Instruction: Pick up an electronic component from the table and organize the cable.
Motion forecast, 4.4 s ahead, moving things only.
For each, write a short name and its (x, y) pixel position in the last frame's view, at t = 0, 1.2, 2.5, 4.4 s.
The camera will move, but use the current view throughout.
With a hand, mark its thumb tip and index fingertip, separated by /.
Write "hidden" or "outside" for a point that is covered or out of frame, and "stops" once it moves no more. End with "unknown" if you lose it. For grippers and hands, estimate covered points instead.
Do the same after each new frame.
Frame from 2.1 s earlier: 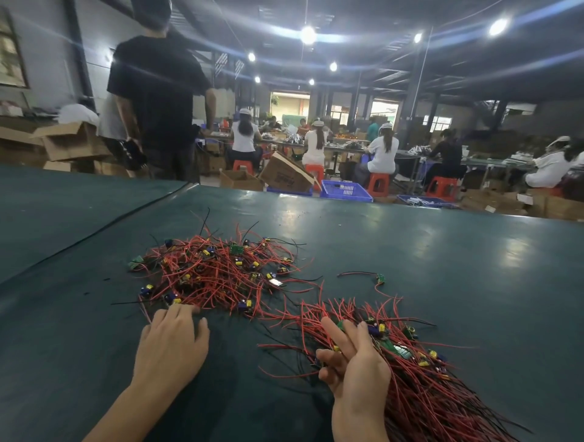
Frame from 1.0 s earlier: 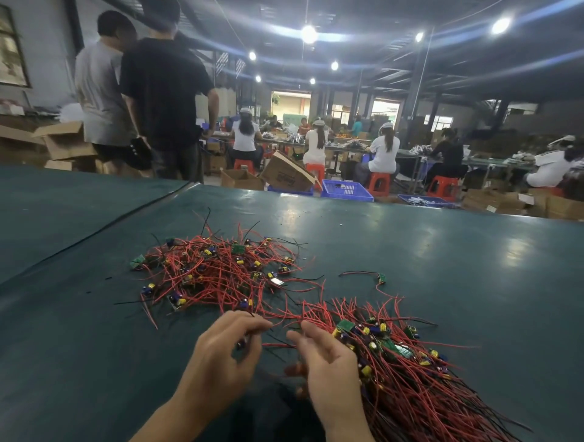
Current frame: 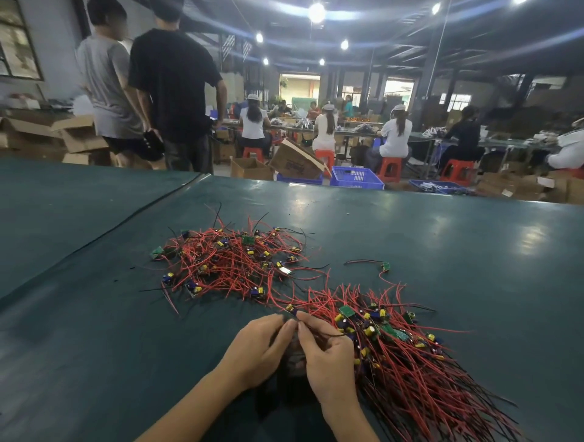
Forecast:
small green circuit board with red and black wires: (290, 311) (280, 310) (276, 330) (265, 323)
left hand: (294, 321)/(287, 343) (274, 307)/(275, 315) (290, 325)/(295, 338) (264, 292)/(262, 338)
right hand: (297, 326)/(293, 317) (287, 316)/(284, 312) (289, 320)/(280, 323) (309, 310)/(288, 314)

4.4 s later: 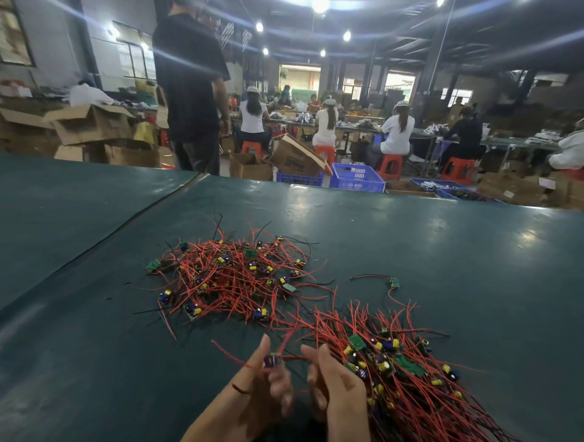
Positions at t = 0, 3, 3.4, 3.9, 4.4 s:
small green circuit board with red and black wires: (272, 361) hidden (270, 347) (284, 357) (268, 350)

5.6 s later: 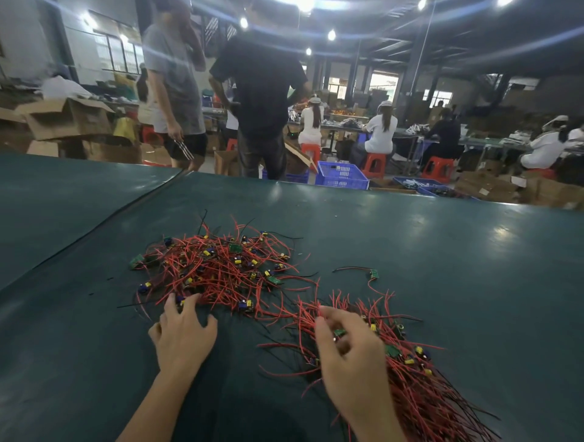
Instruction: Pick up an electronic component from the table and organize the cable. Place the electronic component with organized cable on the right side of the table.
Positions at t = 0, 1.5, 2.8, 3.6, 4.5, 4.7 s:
small green circuit board with red and black wires: (180, 303) (291, 324) (282, 327) (284, 326) (233, 307) (247, 319)
left hand: (210, 314)/(195, 294) (290, 336)/(288, 330) (278, 324)/(285, 340) (282, 325)/(289, 339) (250, 308)/(246, 327) (260, 307)/(257, 343)
right hand: (314, 320)/(313, 309) (297, 326)/(280, 323) (336, 316)/(323, 313) (345, 316)/(333, 309) (325, 313)/(287, 322) (299, 321)/(276, 338)

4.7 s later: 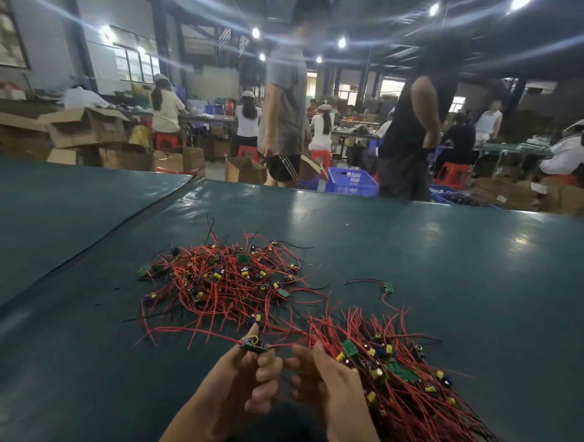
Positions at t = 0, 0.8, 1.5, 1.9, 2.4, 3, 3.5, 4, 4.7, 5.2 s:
small green circuit board with red and black wires: (253, 344) (297, 352) (282, 350) (285, 353) (303, 343) (323, 331) hidden hidden hidden hidden
small green circuit board with red and black wires: hidden hidden hidden hidden hidden hidden (220, 275) (243, 273) (336, 348) (314, 355)
left hand: (267, 329)/(264, 367) (296, 348)/(315, 369) (294, 342)/(282, 377) (297, 353)/(291, 380) (287, 339)/(283, 370) (325, 341)/(325, 344) (234, 302)/(227, 281) (234, 291)/(235, 279) (306, 357)/(314, 350) (299, 351)/(315, 341)
right hand: (309, 342)/(285, 360) (312, 349)/(302, 353) (345, 340)/(331, 338) (301, 347)/(292, 351) (367, 338)/(354, 334) (376, 339)/(366, 327) (336, 342)/(325, 343) (336, 338)/(327, 346) (347, 342)/(324, 336) (320, 350)/(305, 345)

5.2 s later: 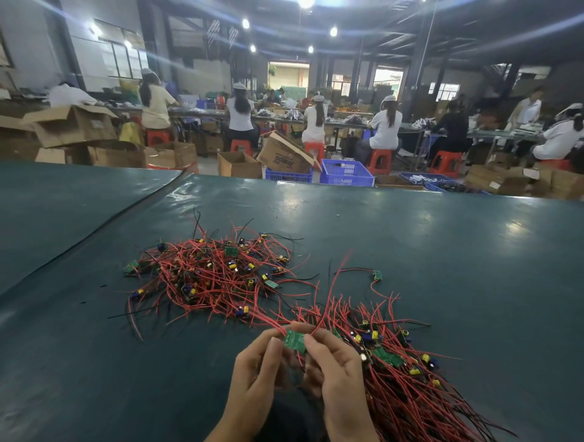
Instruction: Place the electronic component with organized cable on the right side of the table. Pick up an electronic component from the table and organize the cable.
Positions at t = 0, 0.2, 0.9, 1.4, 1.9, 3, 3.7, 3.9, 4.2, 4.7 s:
small green circuit board with red and black wires: (295, 341) (293, 342) (287, 336) (286, 333) (254, 322) (294, 337) (273, 333) (268, 331) (282, 350) (333, 324)
left hand: (280, 337)/(297, 328) (290, 334)/(292, 332) (287, 342)/(288, 337) (286, 340)/(287, 333) (249, 314)/(267, 325) (290, 334)/(298, 348) (269, 323)/(283, 348) (266, 316)/(281, 347) (271, 323)/(288, 365) (222, 319)/(204, 292)
right hand: (302, 336)/(287, 331) (300, 331)/(281, 329) (318, 323)/(304, 325) (300, 326)/(286, 332) (361, 320)/(327, 315) (317, 323)/(304, 330) (365, 321)/(324, 322) (327, 326)/(296, 334) (290, 333)/(284, 378) (377, 330)/(309, 324)

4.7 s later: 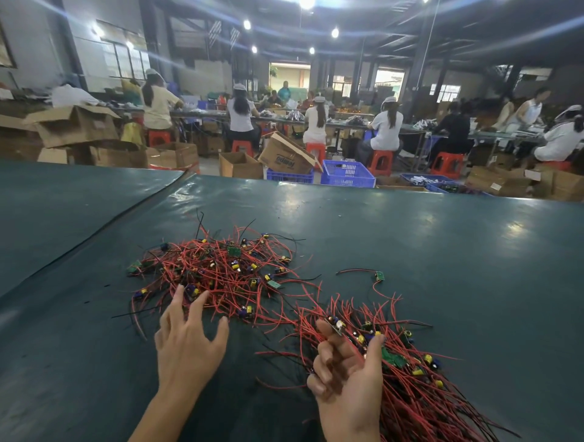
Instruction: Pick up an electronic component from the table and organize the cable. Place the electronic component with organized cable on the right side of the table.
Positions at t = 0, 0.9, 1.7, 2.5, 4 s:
small green circuit board with red and black wires: (245, 311) (244, 311) (273, 329) (289, 340) (257, 348)
left hand: (225, 320)/(207, 293) (248, 309)/(231, 293) (275, 331)/(272, 312) (284, 331)/(290, 357) (275, 333)/(260, 369)
right hand: (382, 331)/(313, 325) (370, 329)/(316, 317) (301, 328)/(279, 351) (329, 320)/(308, 317) (280, 334)/(263, 347)

